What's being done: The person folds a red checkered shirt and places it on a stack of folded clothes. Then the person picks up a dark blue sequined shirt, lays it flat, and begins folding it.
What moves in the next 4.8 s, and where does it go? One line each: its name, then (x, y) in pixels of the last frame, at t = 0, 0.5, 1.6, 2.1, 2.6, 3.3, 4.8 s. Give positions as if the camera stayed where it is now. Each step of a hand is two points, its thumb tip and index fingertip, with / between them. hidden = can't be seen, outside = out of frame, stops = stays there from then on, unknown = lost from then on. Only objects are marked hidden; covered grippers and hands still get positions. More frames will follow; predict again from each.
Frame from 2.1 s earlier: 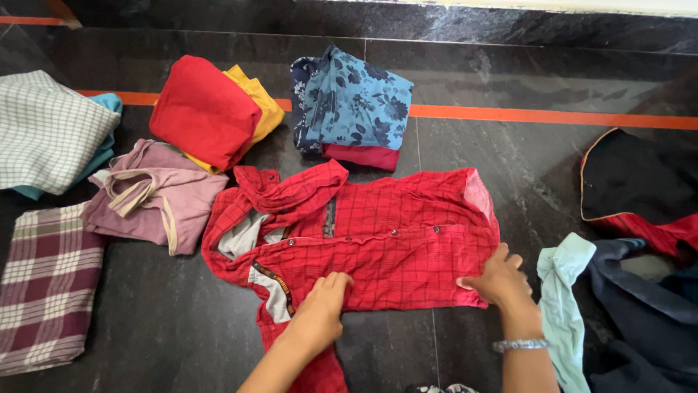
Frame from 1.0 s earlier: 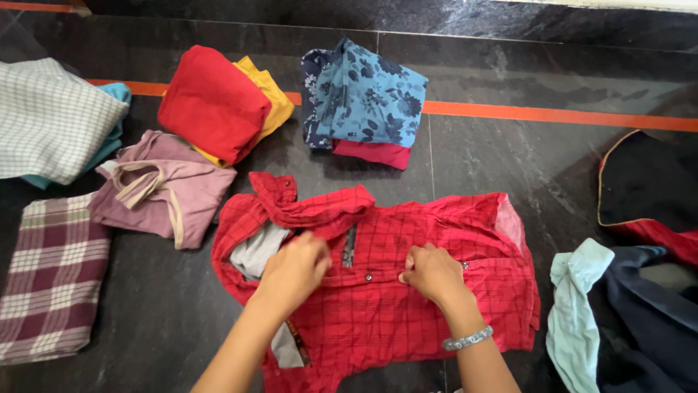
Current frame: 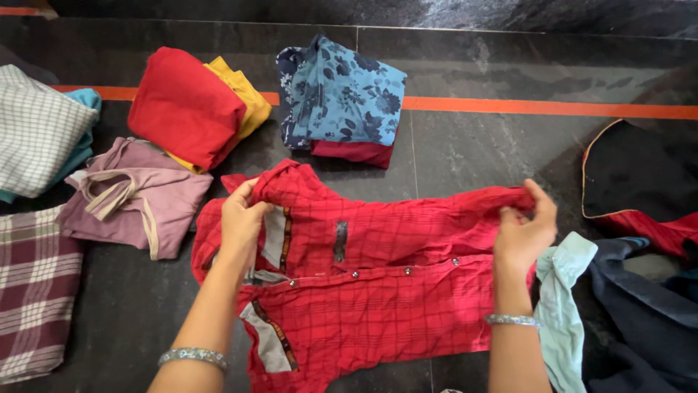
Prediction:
red checkered hooded shirt: (358, 273) (359, 269) (356, 311) (362, 260) (372, 244) (322, 251) (326, 255)
left hand: (272, 205)/(272, 177) (254, 196)/(259, 187) (342, 336)/(335, 296) (296, 268)/(237, 239) (291, 281)/(263, 260) (256, 301)/(230, 252) (264, 290)/(254, 255)
right hand: (505, 209)/(522, 187) (509, 209)/(512, 199) (367, 320)/(403, 262) (398, 247)/(448, 208) (398, 235)/(450, 201) (398, 229)/(435, 193) (382, 263)/(395, 241)

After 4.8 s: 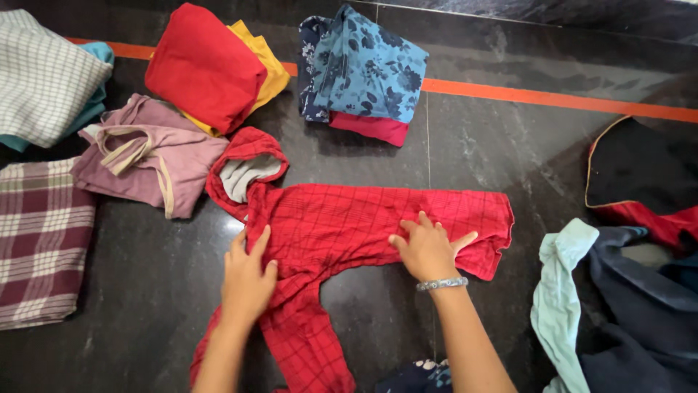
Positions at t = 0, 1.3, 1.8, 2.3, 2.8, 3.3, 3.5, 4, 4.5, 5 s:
red checkered hooded shirt: (338, 229) (342, 225) (346, 229) (343, 232) (344, 235) (345, 236) (342, 236) (346, 235) stops
left hand: (274, 260)/(266, 224) (322, 240)/(304, 226) (315, 256)/(329, 256) (321, 259)/(328, 256) (316, 236)/(323, 221) (314, 232)/(317, 222) (316, 233)/(320, 223) (317, 233)/(322, 226) (300, 247)/(296, 231) (288, 210)/(286, 205)
right hand: (392, 241)/(405, 221) (389, 217)/(389, 197) (390, 209)/(391, 196) (377, 211)/(362, 202) (413, 198)/(420, 182) (394, 215)/(395, 203) (379, 217)/(370, 207) (421, 198)/(431, 169) (453, 190)/(472, 162) (485, 223)/(505, 201)

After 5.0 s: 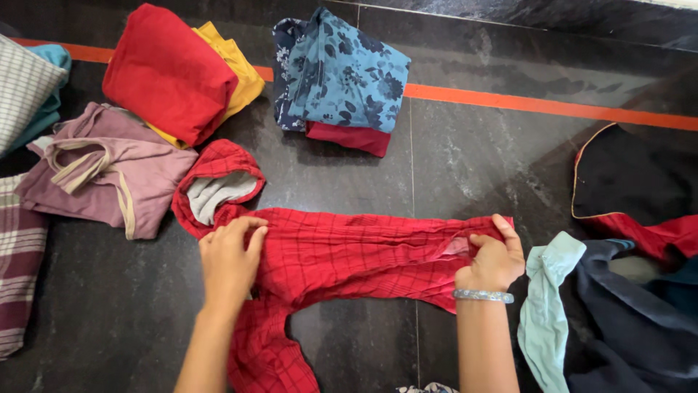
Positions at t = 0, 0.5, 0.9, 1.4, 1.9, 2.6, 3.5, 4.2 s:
left hand: (264, 229)/(262, 224) (347, 297)/(342, 255) (316, 270)/(326, 270) (330, 295)/(328, 304) (351, 282)/(311, 228) (361, 297)/(313, 228) (359, 313)/(317, 229) (269, 325)/(247, 329)
right hand: (475, 240)/(496, 216) (464, 230)/(466, 213) (435, 280)/(431, 251) (460, 268)/(451, 269) (440, 281)/(451, 230) (364, 250)/(382, 215) (376, 236)/(409, 207) (340, 266)/(356, 223)

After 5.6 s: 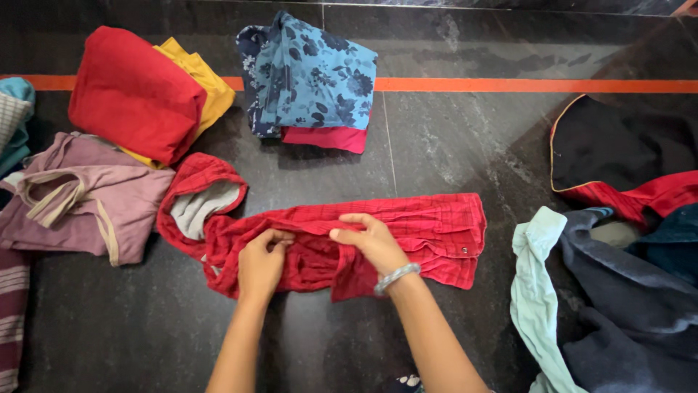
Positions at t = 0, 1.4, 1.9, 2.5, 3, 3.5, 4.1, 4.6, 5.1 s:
red checkered hooded shirt: (322, 246) (326, 232) (322, 228) (317, 249) (309, 243) (306, 242) (304, 244) (305, 249) (313, 258)
left hand: (283, 237)/(289, 233) (318, 256)/(305, 218) (316, 253)/(298, 216) (303, 277)/(281, 233) (279, 285)/(271, 247) (270, 282)/(269, 258) (273, 288)/(273, 264) (277, 291)/(282, 269) (285, 308)/(293, 291)
right hand: (335, 233)/(338, 217) (337, 238)/(384, 196) (341, 226)/(371, 183) (350, 261)/(371, 215) (350, 255)/(368, 208) (410, 215)/(436, 191) (322, 225)/(353, 208) (398, 194)/(423, 163) (422, 221)/(458, 193)

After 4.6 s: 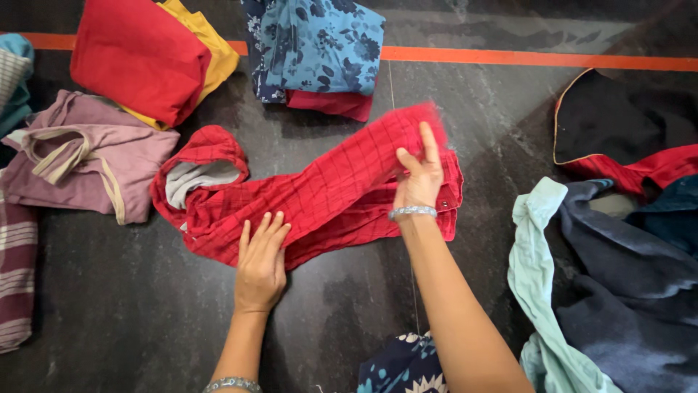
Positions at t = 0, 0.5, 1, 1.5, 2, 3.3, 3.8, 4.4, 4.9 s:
red checkered hooded shirt: (308, 205) (315, 215) (323, 214) (367, 216) (367, 210) (354, 216) (344, 214) (338, 213) (338, 211)
left hand: (280, 245)/(284, 224) (288, 261)/(296, 245) (257, 244)/(245, 225) (216, 233)/(211, 223) (241, 172)/(244, 138) (170, 208)/(151, 210) (126, 209)/(100, 210) (188, 213)/(173, 183) (155, 194)/(165, 178)
right hand: (400, 154)/(425, 124) (423, 182)/(459, 153) (323, 205)/(352, 165) (389, 189)/(388, 154) (284, 238)/(264, 203) (278, 227)/(259, 211) (294, 219)/(264, 191) (284, 207)/(275, 180) (284, 207)/(265, 185)

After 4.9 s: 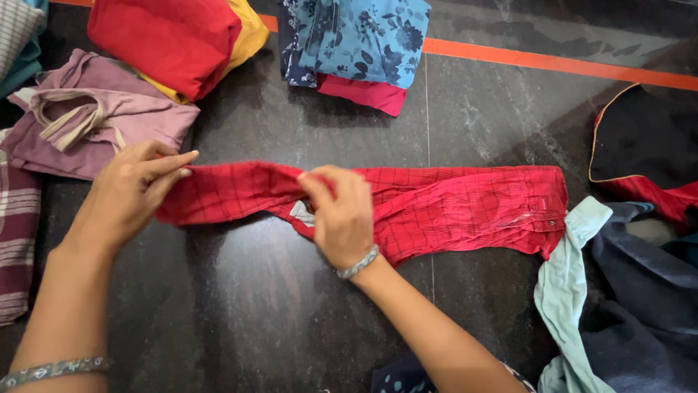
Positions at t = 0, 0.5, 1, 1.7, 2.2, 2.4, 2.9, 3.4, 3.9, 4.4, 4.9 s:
red checkered hooded shirt: (376, 213) (392, 209) (408, 204) (407, 204) (411, 205) (411, 206) (408, 205) (413, 209) (421, 208) stops
left hand: (183, 172)/(195, 156) (223, 193)/(219, 188) (214, 222)/(209, 215) (209, 200)/(209, 191) (223, 194)/(216, 193) (233, 194)/(247, 195) (211, 226)/(195, 205) (262, 217)/(256, 207) (273, 215)/(263, 195) (272, 204)/(259, 183) (286, 214)/(274, 190)
right hand: (322, 203)/(306, 178) (337, 222)/(323, 222) (332, 210)/(313, 197) (274, 260)/(268, 202) (292, 219)/(291, 211) (277, 233)/(272, 212) (275, 246)/(273, 218) (284, 208)/(271, 182) (302, 189)/(283, 179) (297, 189)/(285, 183) (303, 181)/(293, 180)

